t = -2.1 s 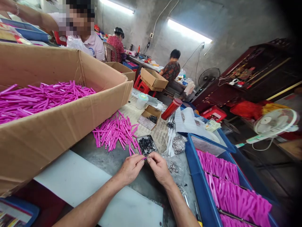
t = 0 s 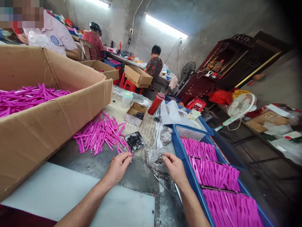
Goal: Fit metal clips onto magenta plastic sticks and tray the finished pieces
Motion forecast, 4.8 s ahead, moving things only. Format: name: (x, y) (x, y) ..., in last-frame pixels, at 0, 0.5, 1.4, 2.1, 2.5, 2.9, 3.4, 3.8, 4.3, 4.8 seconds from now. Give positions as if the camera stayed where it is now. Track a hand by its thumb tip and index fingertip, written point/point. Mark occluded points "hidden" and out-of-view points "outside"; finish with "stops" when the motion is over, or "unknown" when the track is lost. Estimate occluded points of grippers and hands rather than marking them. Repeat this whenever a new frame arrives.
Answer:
right hand: (163, 156)/(161, 158) (163, 154)/(161, 157) (159, 160)/(158, 162) (153, 166)/(150, 169) (145, 173)/(141, 175) (144, 174)/(141, 175) (143, 174)/(141, 176) (145, 173)/(144, 177) (143, 176)/(140, 178) (144, 176)/(141, 177)

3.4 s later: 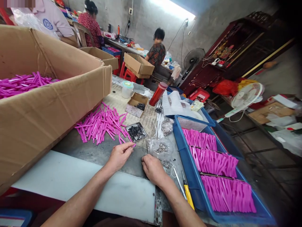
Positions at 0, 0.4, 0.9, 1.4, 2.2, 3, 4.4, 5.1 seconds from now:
magenta plastic stick: (134, 145) (134, 145) (134, 146) (134, 146) (133, 147) (146, 154) (151, 160) (152, 162)
left hand: (132, 148)/(136, 145) (132, 148)/(136, 145) (132, 148)/(135, 145) (132, 149)/(135, 145) (133, 151)/(135, 145) (144, 161)/(148, 153) (150, 167)/(155, 160) (150, 168)/(156, 161)
right hand: (144, 162)/(142, 164) (146, 161)/(145, 165) (144, 163)/(141, 166) (145, 163)/(142, 164) (145, 163)/(142, 164) (153, 158)/(152, 159) (153, 162)/(151, 162) (153, 162)/(151, 164)

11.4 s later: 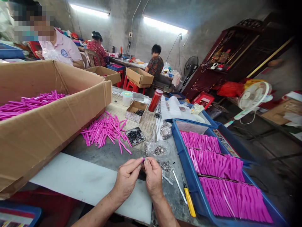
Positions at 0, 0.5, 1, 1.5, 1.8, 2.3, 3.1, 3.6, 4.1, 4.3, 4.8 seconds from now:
magenta plastic stick: (143, 161) (143, 161) (143, 161) (143, 161) (143, 161) (143, 161) (142, 162) (142, 161) (138, 160) (137, 160) (135, 159)
left hand: (141, 166)/(147, 159) (141, 167)/(146, 160) (142, 166)/(147, 159) (142, 167)/(147, 160) (142, 167)/(147, 160) (141, 166)/(146, 159) (141, 166)/(146, 160) (140, 166)/(146, 160) (136, 165)/(141, 158) (134, 165)/(139, 158) (133, 165)/(138, 158)
right hand: (146, 160)/(143, 164) (145, 161)/(143, 164) (145, 161)/(143, 164) (145, 161)/(144, 164) (146, 161)/(144, 165) (145, 161)/(143, 164) (145, 162)/(142, 164) (145, 161)/(142, 166) (143, 163)/(142, 170) (143, 166)/(142, 168) (146, 167)/(143, 167)

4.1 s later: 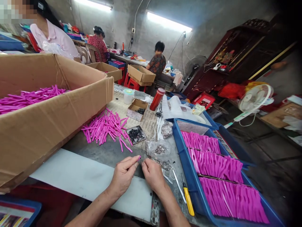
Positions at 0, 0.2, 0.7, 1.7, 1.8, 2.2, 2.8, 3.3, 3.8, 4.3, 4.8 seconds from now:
left hand: (137, 163)/(142, 157) (135, 163)/(141, 156) (134, 164)/(139, 156) (133, 165)/(138, 157) (133, 165)/(139, 158) (137, 167)/(143, 160) (138, 169)/(145, 162) stops

